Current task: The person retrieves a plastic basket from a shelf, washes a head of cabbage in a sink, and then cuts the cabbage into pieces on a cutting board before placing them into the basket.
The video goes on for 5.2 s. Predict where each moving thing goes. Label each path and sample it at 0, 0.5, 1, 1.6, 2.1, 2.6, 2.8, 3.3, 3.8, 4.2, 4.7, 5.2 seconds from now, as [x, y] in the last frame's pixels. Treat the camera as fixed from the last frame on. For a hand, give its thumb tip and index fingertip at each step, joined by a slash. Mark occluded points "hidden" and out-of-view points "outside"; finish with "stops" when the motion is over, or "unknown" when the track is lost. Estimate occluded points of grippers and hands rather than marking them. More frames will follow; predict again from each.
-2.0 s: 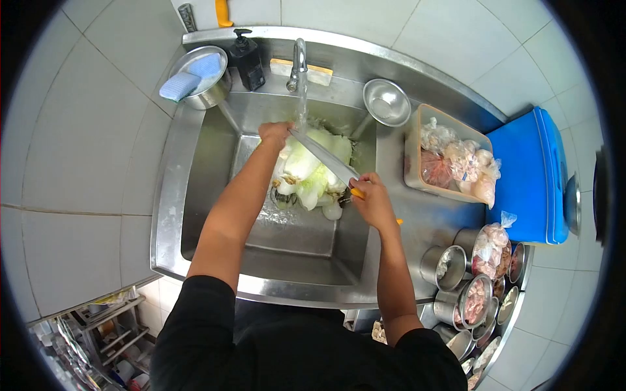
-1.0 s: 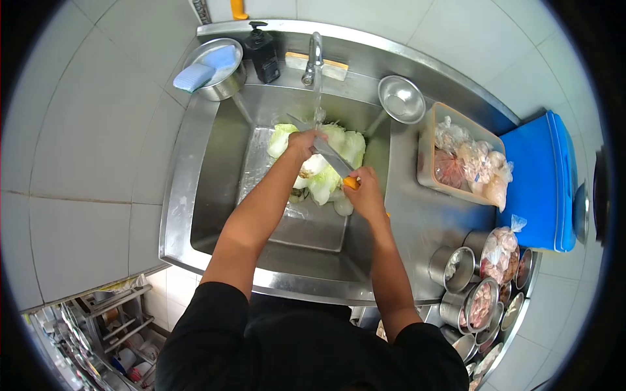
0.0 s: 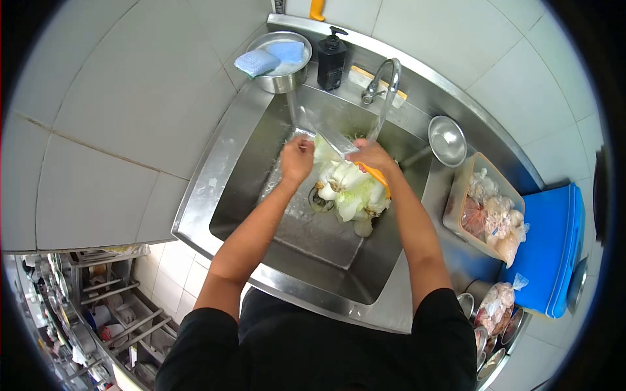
large knife with orange handle: [348, 152] [353, 160] [371, 184] [353, 153] [374, 177] [402, 218] [389, 216] [378, 144] [375, 136] [350, 190] [217, 356] outside
left hand: [314, 141]/[302, 133] [351, 138]/[343, 137] [374, 152]/[366, 136] [360, 158]/[359, 163] [365, 156]/[362, 154] [355, 140]/[350, 142] [343, 122]/[334, 117] [390, 119]/[392, 125] [389, 149]/[377, 148] [261, 206]/[257, 214] [224, 358]/[225, 360] outside/[245, 390]
right hand: [347, 157]/[351, 154] [355, 173]/[357, 163] [371, 179]/[366, 176] [355, 170]/[359, 161] [373, 196]/[385, 176] [398, 243]/[409, 231] [384, 226]/[387, 218] [374, 125]/[364, 123] [364, 131]/[359, 127] [356, 194]/[359, 187] [243, 360]/[237, 340] [148, 385]/[140, 383]

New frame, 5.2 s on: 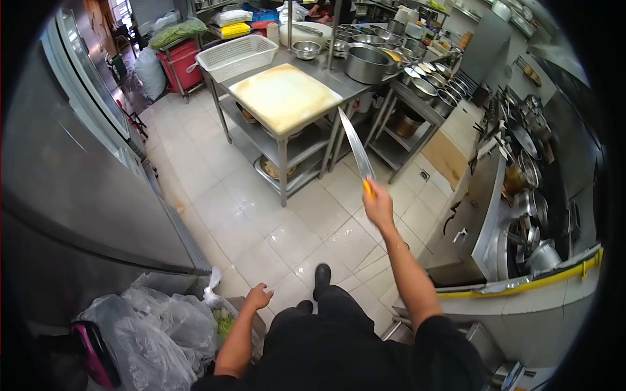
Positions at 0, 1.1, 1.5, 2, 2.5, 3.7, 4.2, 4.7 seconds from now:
large knife with orange handle: [364, 168] [305, 90] stops
left hand: [274, 293]/[265, 288] [358, 248]/[370, 228] [481, 337]/[486, 329] outside outside outside outside outside
right hand: [366, 193]/[369, 177] [499, 293]/[497, 288] outside outside outside outside outside outside

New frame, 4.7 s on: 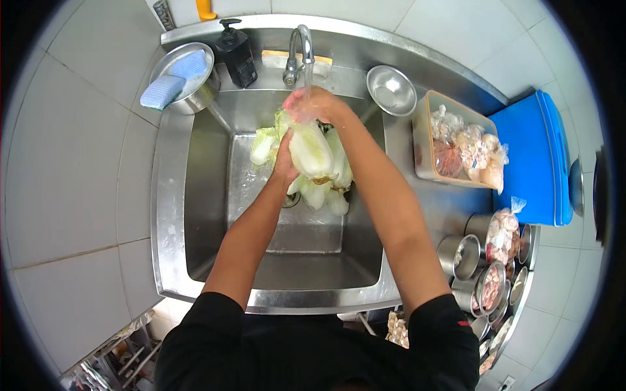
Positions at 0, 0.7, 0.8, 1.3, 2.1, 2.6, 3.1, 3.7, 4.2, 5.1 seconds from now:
head of napa cabbage: [308, 146] [317, 151] [318, 150] [263, 207] outside outside outside outside outside outside
waste bin lined with plastic bag: hidden hidden hidden hidden [347, 363] [347, 363] [347, 359] [288, 369] [218, 372] outside
left hand: [288, 128]/[306, 125] [310, 127]/[319, 125] [314, 130]/[323, 131] [260, 180]/[276, 185] outside outside outside outside outside outside
right hand: [290, 115]/[288, 115] [290, 115]/[287, 114] [291, 89]/[289, 87] [306, 128]/[313, 110] [194, 352]/[188, 347] outside outside/[323, 384] [265, 386]/[261, 385] [199, 375]/[197, 372] outside

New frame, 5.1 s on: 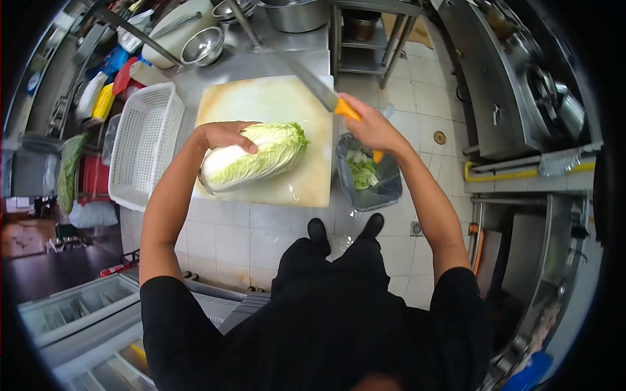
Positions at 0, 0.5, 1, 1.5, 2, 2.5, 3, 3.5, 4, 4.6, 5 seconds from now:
large knife with orange handle: [335, 103] [374, 181] [333, 198] [309, 210] [296, 182] [294, 159] [361, 181] [394, 177] [303, 177] [274, 144] [274, 150]
head of napa cabbage: [254, 156] [246, 147] [243, 151] [244, 148] [244, 147] [250, 142] [246, 142] [246, 140] [233, 141] [229, 142] [225, 145]
left hand: [256, 155]/[269, 133] [274, 161]/[269, 118] [275, 162]/[274, 133] [277, 151]/[281, 137] [278, 151]/[283, 137] [263, 164]/[262, 118] [242, 164]/[234, 123] [251, 161]/[230, 118] [252, 146]/[249, 122] [250, 146]/[249, 121] [237, 153]/[235, 128]
right hand: [346, 122]/[338, 99] [378, 197]/[374, 189] [336, 210]/[345, 210] [316, 231]/[321, 226] [304, 203]/[308, 197] [298, 178]/[303, 173] [363, 194]/[367, 184] [393, 186]/[392, 183] [311, 190]/[323, 193] [283, 155]/[292, 158] [283, 161]/[294, 164]

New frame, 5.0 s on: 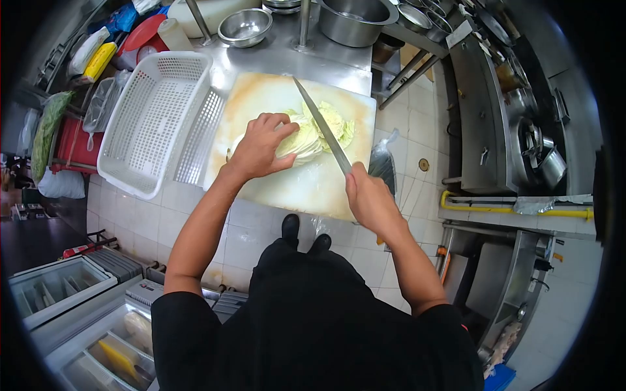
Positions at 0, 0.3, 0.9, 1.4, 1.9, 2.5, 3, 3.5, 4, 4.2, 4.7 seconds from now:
large knife with orange handle: [345, 165] [342, 192] [324, 151] [320, 186] [314, 145] [317, 190] [292, 153] [301, 175] [292, 176] [284, 159] [287, 164]
head of napa cabbage: [279, 144] [275, 146] [268, 145] [268, 148] [265, 147] [257, 147] [258, 146] [258, 154] [255, 152] [254, 150] [250, 152]
left hand: [290, 156]/[295, 129] [290, 156]/[296, 128] [278, 161]/[282, 130] [279, 161]/[284, 131] [275, 165]/[270, 132] [274, 161]/[274, 131] [273, 161]/[273, 131] [260, 149]/[260, 133] [260, 148]/[263, 133] [262, 150]/[263, 135] [247, 147]/[248, 139]
right hand: [350, 177]/[356, 181] [348, 207]/[357, 211] [327, 162]/[334, 166] [326, 198]/[334, 202] [319, 151]/[317, 155] [327, 204]/[338, 205] [301, 168]/[306, 166] [310, 187]/[319, 188] [299, 192]/[306, 191] [292, 175]/[298, 172] [294, 177]/[304, 178]

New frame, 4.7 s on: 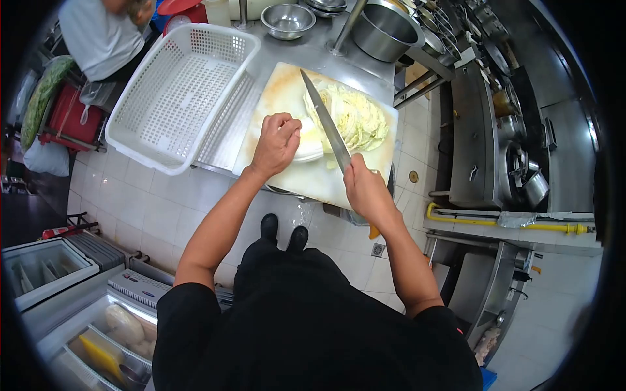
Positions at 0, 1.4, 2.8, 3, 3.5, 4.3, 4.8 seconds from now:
large knife with orange handle: [341, 155] [328, 158] [312, 158] [315, 155] [345, 168] [338, 197] [332, 184]
left hand: [297, 135]/[300, 127] [288, 138]/[291, 130] [308, 145]/[304, 134] [292, 160]/[288, 141] [295, 158]/[290, 141] [294, 155]/[295, 138] [293, 152]/[294, 140]
right hand: [348, 169]/[355, 170] [335, 172]/[342, 174] [317, 170]/[319, 174] [320, 169]/[325, 172] [353, 183]/[358, 186] [351, 218]/[357, 216] [344, 200]/[350, 201]

